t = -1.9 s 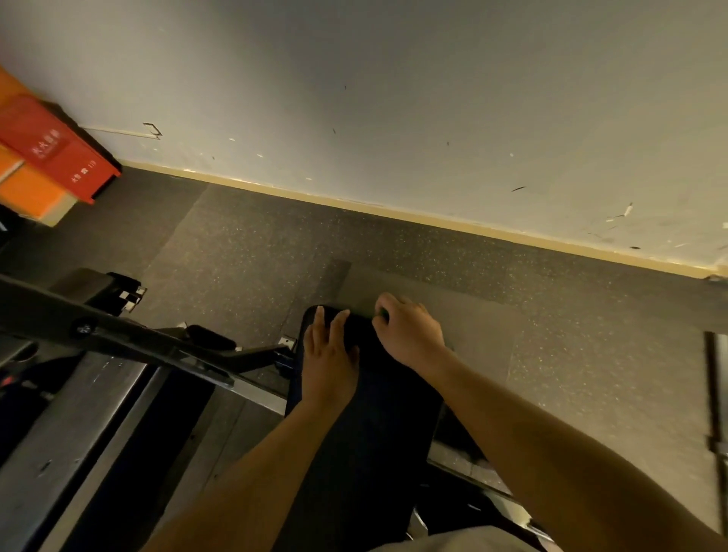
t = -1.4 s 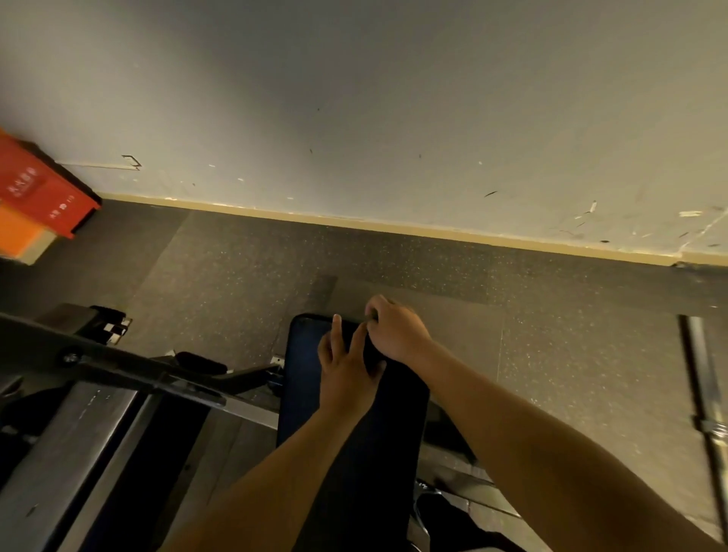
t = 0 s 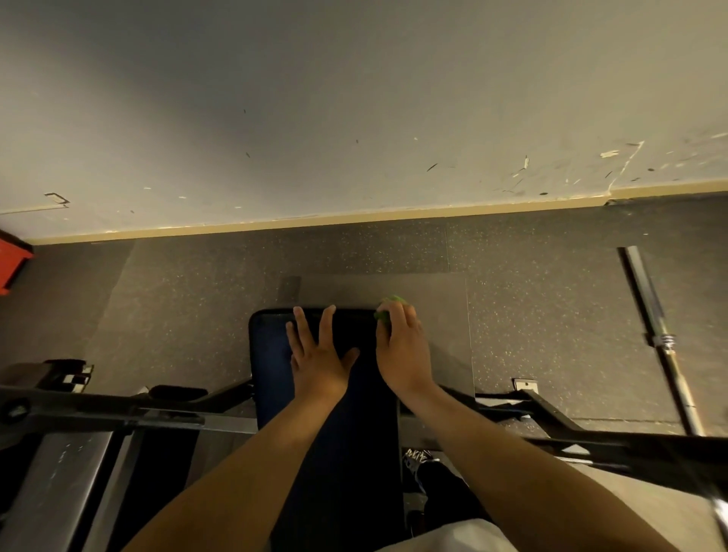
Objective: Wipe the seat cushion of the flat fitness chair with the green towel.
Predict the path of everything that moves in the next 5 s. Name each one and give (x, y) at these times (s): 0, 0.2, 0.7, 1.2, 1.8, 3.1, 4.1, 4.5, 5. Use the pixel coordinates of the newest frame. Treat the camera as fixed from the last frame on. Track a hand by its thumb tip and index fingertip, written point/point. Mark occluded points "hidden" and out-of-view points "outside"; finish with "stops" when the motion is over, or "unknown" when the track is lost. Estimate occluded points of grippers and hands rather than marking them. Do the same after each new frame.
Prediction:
green towel: (388, 306) (392, 323) (383, 306) (401, 351) (394, 334) (404, 353) (388, 330) (396, 391) (394, 345)
left hand: (356, 348)/(328, 305) (356, 348)/(328, 305) (379, 370)/(345, 322) (378, 372)/(346, 323) (383, 384)/(347, 328) (384, 401)/(355, 352) (383, 405)/(354, 358) stops
right hand: (382, 323)/(377, 313) (386, 348)/(382, 327) (390, 311)/(387, 300) (405, 360)/(402, 347) (398, 345)/(397, 342) (402, 351)/(403, 345) (386, 340)/(387, 325) (391, 401)/(391, 391) (391, 351)/(393, 343)

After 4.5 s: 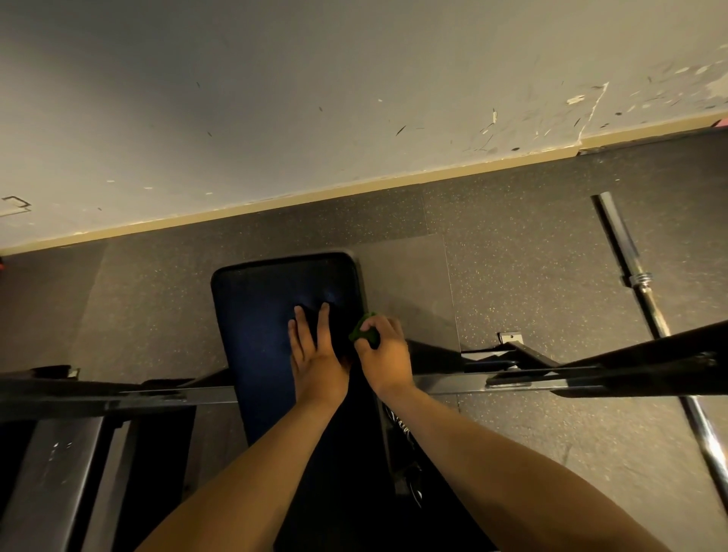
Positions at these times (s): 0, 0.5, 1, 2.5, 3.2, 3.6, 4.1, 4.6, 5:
green towel: (364, 331) (358, 284) (368, 307) (374, 382) (370, 363) (380, 394) (376, 395) (379, 383) (387, 449)
left hand: (347, 352)/(322, 303) (352, 351)/(321, 305) (352, 354)/(323, 312) (372, 411)/(342, 381) (381, 425)/(347, 393) (377, 429)/(348, 394) (378, 433)/(349, 397) (372, 443)/(352, 410) (369, 462)/(352, 428)
right hand: (361, 342)/(359, 332) (355, 291)/(356, 283) (366, 307)/(368, 301) (373, 386)/(374, 376) (370, 368)/(370, 358) (379, 396)/(380, 388) (373, 400)/(376, 392) (380, 388)/(381, 379) (383, 455)/(385, 452)

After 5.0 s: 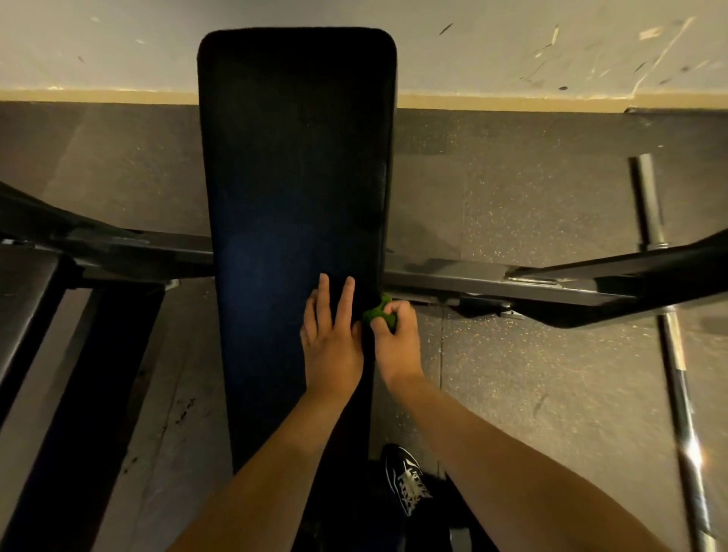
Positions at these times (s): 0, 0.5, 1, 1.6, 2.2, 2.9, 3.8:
green towel: (381, 314) (385, 283) (378, 389) (376, 379) (386, 406) (371, 490) (368, 522)
left hand: (357, 325)/(346, 279) (364, 354)/(348, 312) (358, 390)/(345, 347) (362, 410)/(338, 379) (353, 434)/(339, 403) (349, 479)/(327, 456) (349, 525)/(337, 511)
right hand: (375, 321)/(379, 316) (383, 288)/(386, 283) (377, 393)/(378, 388) (374, 385)/(376, 375) (386, 411)/(388, 406) (366, 494)/(365, 489) (367, 523)/(365, 521)

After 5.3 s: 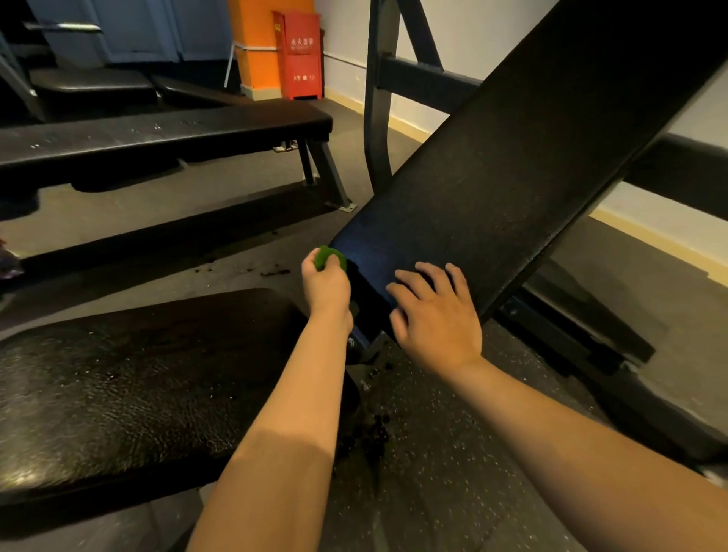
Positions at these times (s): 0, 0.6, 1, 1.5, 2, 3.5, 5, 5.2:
green towel: (330, 257) (355, 293) (398, 337) (389, 326) (416, 378) outside outside outside
left hand: (332, 259)/(322, 249) (366, 299)/(356, 290) (409, 342)/(403, 333) (401, 331)/(393, 317) (424, 377)/(430, 358) outside outside outside
right hand: (397, 309)/(394, 286) (402, 310)/(395, 296) (441, 323)/(430, 300) (445, 337)/(434, 305) (431, 366)/(414, 344) outside outside outside

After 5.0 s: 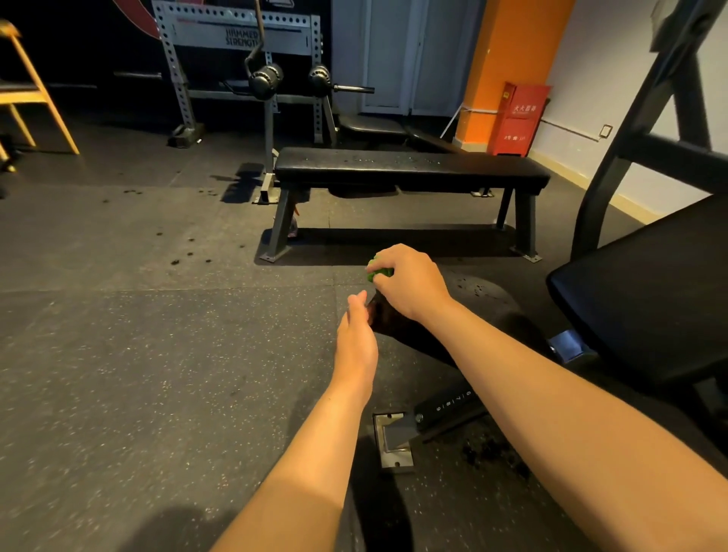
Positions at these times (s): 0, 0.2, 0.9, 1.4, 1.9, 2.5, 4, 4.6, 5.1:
green towel: (378, 271) (385, 281) (419, 315) (465, 341) (452, 329) (531, 367) (510, 322) (453, 292) (484, 310)
left hand: (354, 294)/(365, 287) (359, 296)/(372, 293) (388, 325)/(384, 295) (415, 338)/(412, 293) (425, 349)/(439, 308) (462, 365)/(468, 327) (444, 312)/(416, 270) (438, 313)/(414, 267) (446, 309)/(410, 271)
right hand: (375, 273)/(365, 267) (384, 297)/(369, 294) (416, 346)/(413, 319) (466, 376)/(463, 345) (449, 354)/(447, 318) (531, 382)/(536, 346) (516, 326)/(508, 314) (451, 298)/(438, 278) (496, 312)/(489, 298)

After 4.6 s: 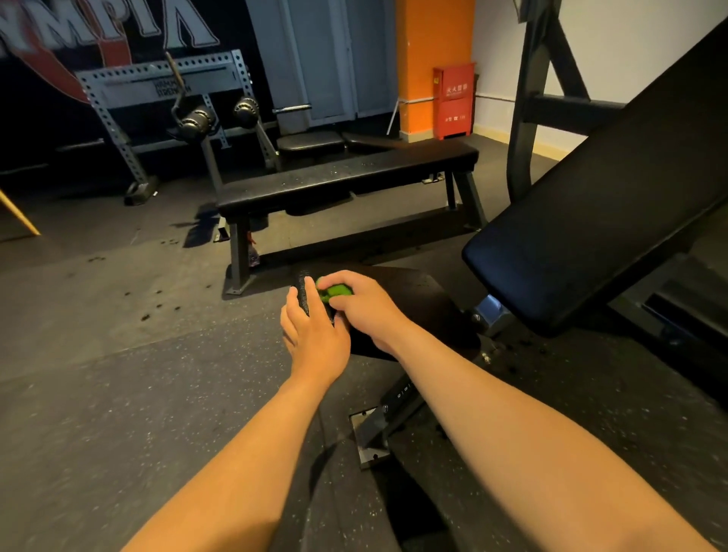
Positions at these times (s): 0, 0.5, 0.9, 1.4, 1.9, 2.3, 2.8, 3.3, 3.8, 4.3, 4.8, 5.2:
green towel: (337, 293) (381, 299) (335, 281) (308, 269) (325, 264) (324, 266) (342, 268) (352, 266) (431, 277) (405, 277) (395, 274) (426, 269)
left hand: (335, 313)/(304, 278) (339, 308)/(305, 281) (311, 284)/(291, 264) (311, 284)/(292, 262) (308, 285)/(290, 264) (318, 292)/(277, 266) (344, 282)/(326, 259) (351, 281)/(334, 264) (402, 293)/(385, 276) (401, 293)/(385, 274) stops
right hand: (336, 298)/(320, 283) (387, 299)/(387, 287) (345, 289)/(331, 273) (311, 272)/(297, 261) (332, 261)/(320, 252) (335, 268)/(321, 256) (356, 270)/(338, 258) (360, 269)/(344, 258) (445, 286)/(431, 272) (418, 287)/(402, 270) (406, 279)/(389, 264) (435, 275)/(424, 261)

